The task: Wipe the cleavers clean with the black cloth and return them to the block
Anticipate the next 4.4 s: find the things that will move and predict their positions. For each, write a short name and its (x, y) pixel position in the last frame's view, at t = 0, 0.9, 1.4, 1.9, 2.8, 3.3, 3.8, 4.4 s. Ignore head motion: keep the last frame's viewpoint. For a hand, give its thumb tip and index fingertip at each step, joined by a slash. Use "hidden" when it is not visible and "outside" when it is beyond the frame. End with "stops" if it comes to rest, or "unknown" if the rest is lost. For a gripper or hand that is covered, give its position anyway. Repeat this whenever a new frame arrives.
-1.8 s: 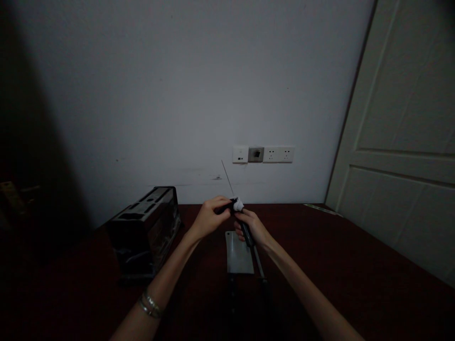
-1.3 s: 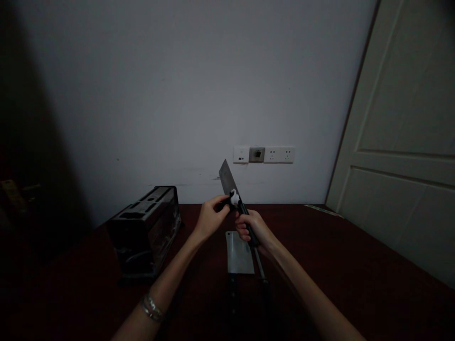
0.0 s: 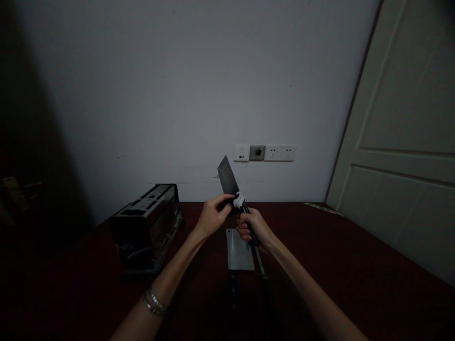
steel cleaver with black handle: (232, 188) (233, 190) (225, 189) (226, 187) (227, 189) (227, 190) (232, 187) (230, 199)
black cloth with white edge: (232, 203) (222, 193) (241, 202) (240, 203) (241, 202) (245, 203) (239, 202) (186, 176)
left hand: (230, 204)/(236, 198) (220, 191)/(223, 184) (239, 206)/(244, 199) (237, 209)/(242, 197) (237, 204)/(243, 198) (239, 205)/(244, 201) (235, 204)/(240, 202) (176, 169)/(178, 168)
right hand: (239, 222)/(242, 216) (241, 216)/(240, 211) (235, 220)/(238, 219) (238, 220)/(240, 220) (235, 220)/(238, 219) (235, 221)/(238, 222) (239, 219)/(241, 220) (234, 213)/(239, 215)

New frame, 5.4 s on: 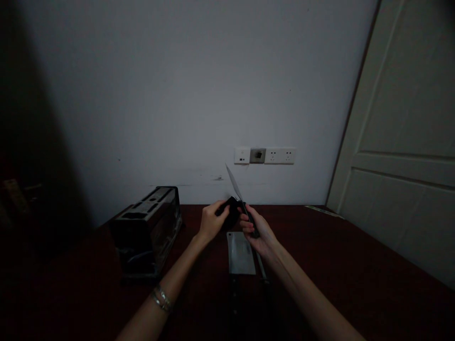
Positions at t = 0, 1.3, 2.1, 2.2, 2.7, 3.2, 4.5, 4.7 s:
steel cleaver with black handle: (237, 192) (231, 192) (237, 193) (242, 200) (249, 190) (243, 190) (244, 185) (241, 186)
black cloth with white edge: (230, 210) (233, 209) (222, 209) (219, 206) (218, 203) (230, 208) (223, 203) (234, 205)
left hand: (229, 207)/(230, 204) (234, 214)/(241, 203) (218, 204)/(220, 199) (217, 202)/(219, 199) (216, 199)/(219, 194) (231, 210)/(235, 203) (220, 198)/(221, 191) (232, 207)/(240, 201)
right hand: (245, 204)/(242, 210) (241, 207)/(240, 215) (242, 207)/(244, 212) (243, 206)/(242, 208) (247, 208)/(240, 205) (244, 214)/(240, 220) (246, 211)/(235, 211) (243, 212)/(240, 220)

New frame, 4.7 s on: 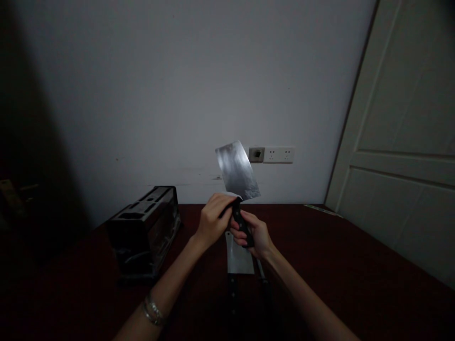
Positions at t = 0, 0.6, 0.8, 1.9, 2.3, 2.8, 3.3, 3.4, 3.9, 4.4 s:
steel cleaver with black handle: (240, 186) (238, 185) (238, 186) (246, 189) (245, 189) (235, 192) (231, 194) (229, 193) (231, 199) (230, 200)
black cloth with white edge: (232, 205) (235, 206) (232, 208) (214, 203) (218, 203) (236, 208) (237, 208) (234, 207) (236, 211) (235, 213)
left hand: (231, 207)/(238, 201) (232, 210)/(242, 205) (230, 209)/(239, 205) (211, 197)/(219, 191) (216, 198)/(223, 193) (231, 213)/(241, 207) (231, 213)/(242, 206) (229, 211)/(239, 206) (231, 212)/(241, 210) (230, 213)/(240, 210)
right hand: (242, 211)/(238, 220) (239, 212)/(238, 221) (239, 212)/(238, 221) (240, 207)/(240, 211) (247, 205)/(241, 205) (241, 211)/(239, 216) (239, 214)/(237, 218) (237, 214)/(234, 217) stops

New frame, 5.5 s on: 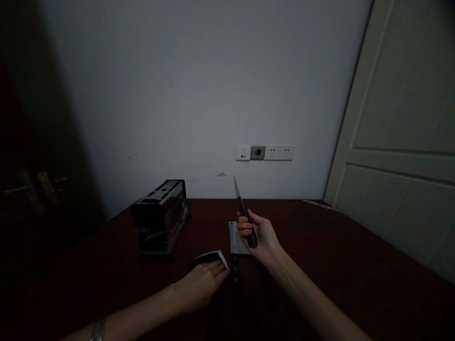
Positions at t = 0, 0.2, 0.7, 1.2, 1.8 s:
steel cleaver with black handle: (240, 201) (238, 201) (239, 204) (237, 213) (235, 194)
black cloth with white edge: (211, 260) (210, 261) (212, 271) (213, 275) (213, 275)
left hand: (214, 290)/(233, 274) (205, 293)/(233, 273) (213, 273)/(222, 272) (247, 250)/(237, 222) (233, 215)/(235, 205)
right hand: (246, 212)/(241, 212) (245, 213)/(240, 213) (244, 215)/(239, 216) (237, 213)/(233, 216) (233, 200)/(228, 201)

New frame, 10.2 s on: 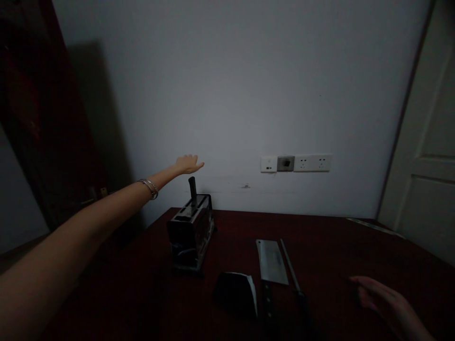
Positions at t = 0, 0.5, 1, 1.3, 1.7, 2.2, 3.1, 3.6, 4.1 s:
left hand: (205, 164)/(196, 162) (219, 132)/(222, 133) (243, 228)/(249, 229) (238, 244)/(243, 245) stops
right hand: (363, 284)/(355, 282) (351, 276)/(343, 277) (349, 276)/(341, 276) (347, 276)/(341, 277) (347, 277)/(341, 278) (324, 260)/(320, 266) (260, 276)/(267, 278) (262, 274)/(265, 276) (268, 273)/(266, 275)

